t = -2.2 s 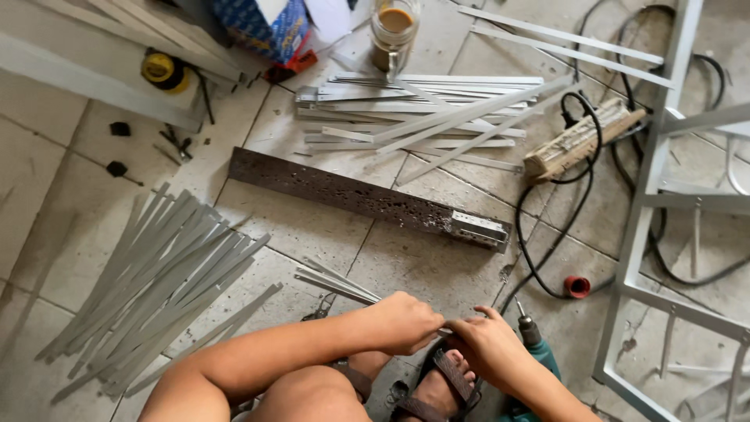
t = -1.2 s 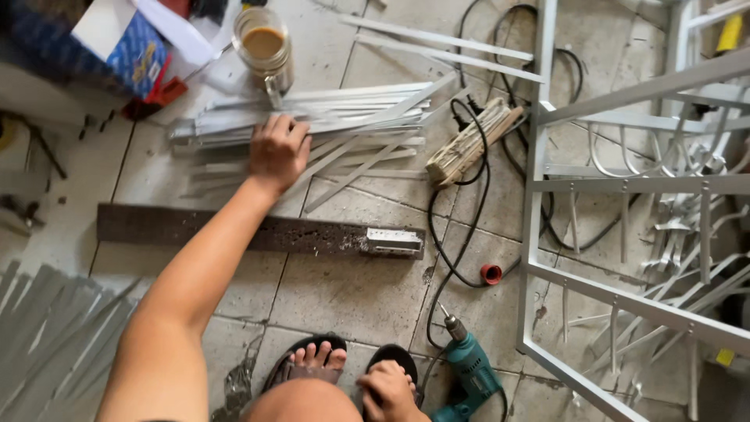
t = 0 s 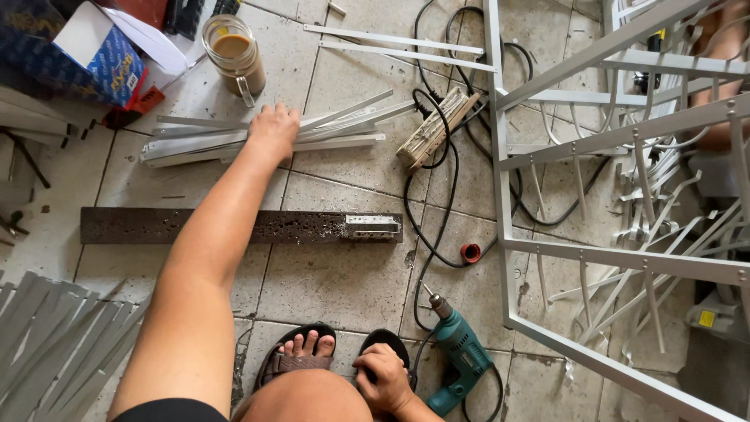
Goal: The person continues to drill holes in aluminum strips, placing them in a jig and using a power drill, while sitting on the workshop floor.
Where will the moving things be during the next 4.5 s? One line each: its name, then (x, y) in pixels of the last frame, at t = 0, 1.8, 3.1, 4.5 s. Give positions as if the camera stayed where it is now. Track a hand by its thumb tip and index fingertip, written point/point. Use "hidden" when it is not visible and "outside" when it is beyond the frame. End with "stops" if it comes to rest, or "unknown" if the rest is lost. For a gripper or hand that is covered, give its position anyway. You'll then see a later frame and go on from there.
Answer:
pile of plain gray aluminum strips: (59, 346) (4, 413) (2, 398) (52, 410)
left hand: (278, 138)/(289, 121) (81, 385)/(51, 384) (66, 402)/(40, 387) (68, 362)/(59, 366)
right hand: (359, 368)/(355, 365) (394, 394)/(390, 393) (357, 365)/(350, 365) (358, 365)/(353, 365)

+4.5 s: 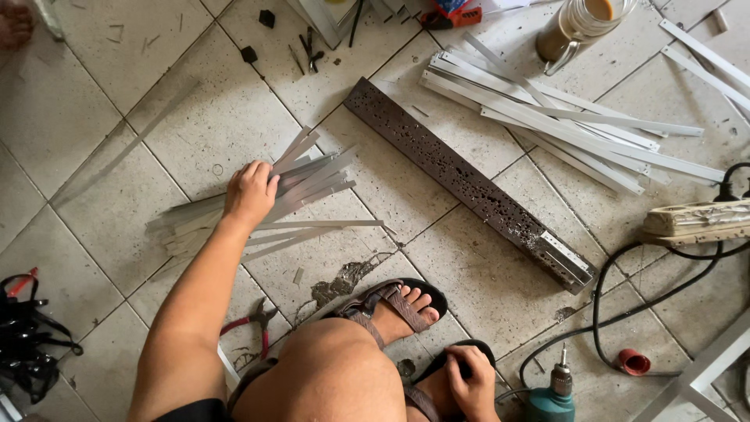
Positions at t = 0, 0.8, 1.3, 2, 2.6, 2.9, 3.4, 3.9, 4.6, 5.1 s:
thin stack of aluminum strips: hidden (406, 218) (482, 303) (493, 310) (458, 323) (466, 328) (437, 333) (455, 302) (451, 285) (461, 315)
left hand: (276, 178)/(270, 176) (411, 222)/(415, 234) (479, 310)/(482, 324) (493, 307)/(474, 331) (526, 325)/(524, 333) (529, 337)/(521, 347) (373, 210)/(371, 207) (495, 304)/(514, 308) (510, 297)/(506, 302) (536, 256)/(537, 268)
right hand: (451, 356)/(446, 352) (479, 346)/(478, 341) (566, 301)/(596, 281) (561, 301)/(586, 270) (536, 315)/(541, 306) (529, 336)/(541, 327) (561, 343)/(572, 342) (521, 315)/(529, 314) (535, 327)/(544, 326) (534, 349)/(539, 354)

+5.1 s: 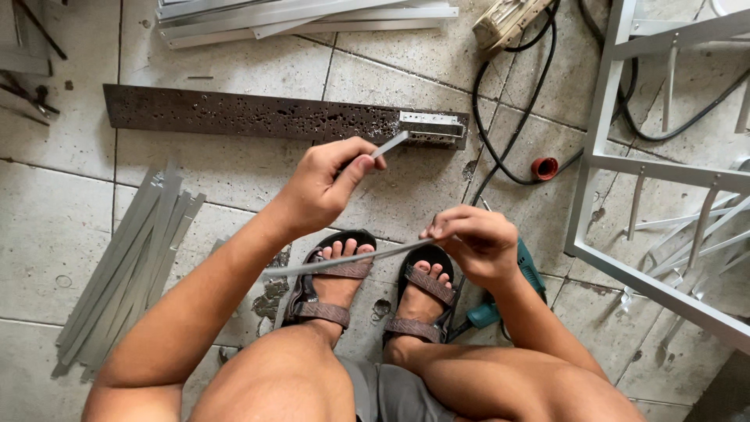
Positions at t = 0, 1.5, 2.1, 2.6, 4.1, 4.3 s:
thin stack of aluminum strips: (346, 259) (382, 251) (386, 246) (374, 247) (340, 254) (370, 253)
left hand: (370, 157)/(384, 165) (435, 245)/(437, 233) (436, 234)/(435, 222) (435, 231)/(434, 219) (450, 246)/(449, 239) (450, 250)/(448, 243)
right hand: (429, 239)/(433, 241) (447, 227)/(455, 216) (442, 224)/(455, 204) (450, 222)/(463, 204) (449, 237)/(458, 237) (451, 238)/(457, 238)

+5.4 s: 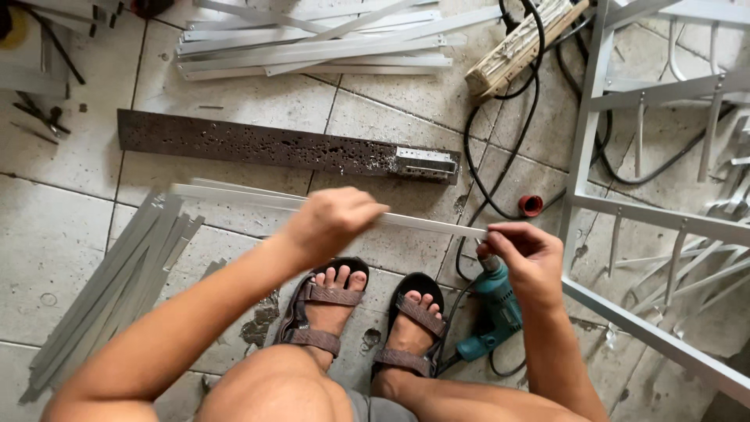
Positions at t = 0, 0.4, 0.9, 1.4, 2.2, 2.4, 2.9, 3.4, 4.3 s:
thin stack of aluminum strips: (330, 211) (341, 204) (283, 254) (385, 269) (311, 254) (320, 252) (279, 220) (276, 211) (295, 181)
left hand: (377, 222)/(377, 219) (260, 193)/(261, 184) (426, 262)/(426, 244) (424, 259)/(424, 257) (431, 252)/(431, 250) (427, 242)/(429, 240) (423, 227)/(419, 226) (421, 228)/(417, 231) (385, 200)/(393, 185)
right hand: (487, 234)/(488, 225) (507, 238)/(509, 230) (437, 243)/(437, 237) (439, 264)/(447, 239) (450, 255)/(446, 240) (451, 247)/(450, 235) (435, 223)/(427, 208) (433, 224)/(431, 211) (452, 191)/(453, 179)

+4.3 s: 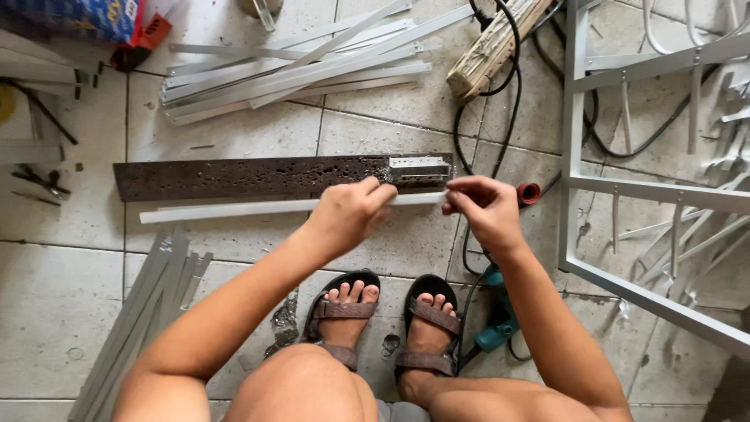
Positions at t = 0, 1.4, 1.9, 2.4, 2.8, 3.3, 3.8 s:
teal power drill: (498, 299) (498, 299) (510, 288) (550, 267) (550, 226) (535, 217) (533, 191)
thin stack of aluminum strips: (295, 206) (303, 175) stops
left hand: (384, 211)/(390, 196) (367, 175)/(362, 177) (370, 171)/(359, 176) stops
right hand: (448, 194)/(447, 181) (555, 243)/(552, 237) (511, 315)/(523, 313) (563, 302)/(567, 289) (573, 283)/(604, 234) (555, 271)/(589, 225) (563, 242)/(585, 175)

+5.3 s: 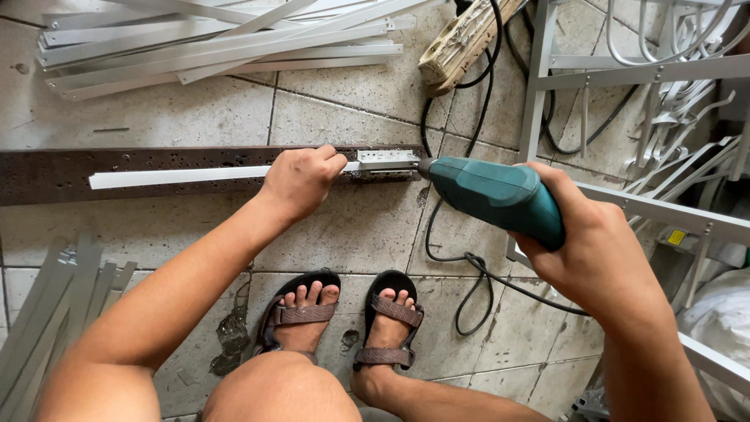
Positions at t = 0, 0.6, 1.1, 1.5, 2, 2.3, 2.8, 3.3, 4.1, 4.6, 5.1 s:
teal power drill: (492, 196) (488, 199) (489, 208) (488, 212) (487, 209) (486, 209) (486, 207) (488, 204) stops
right hand: (519, 239)/(522, 169) (523, 248)/(518, 174) (523, 260)/(516, 191) (529, 269)/(517, 193) (525, 260)/(516, 191) (525, 262)/(515, 192) (525, 260)/(514, 189) (527, 260)/(513, 186) (528, 253)/(516, 184) stops

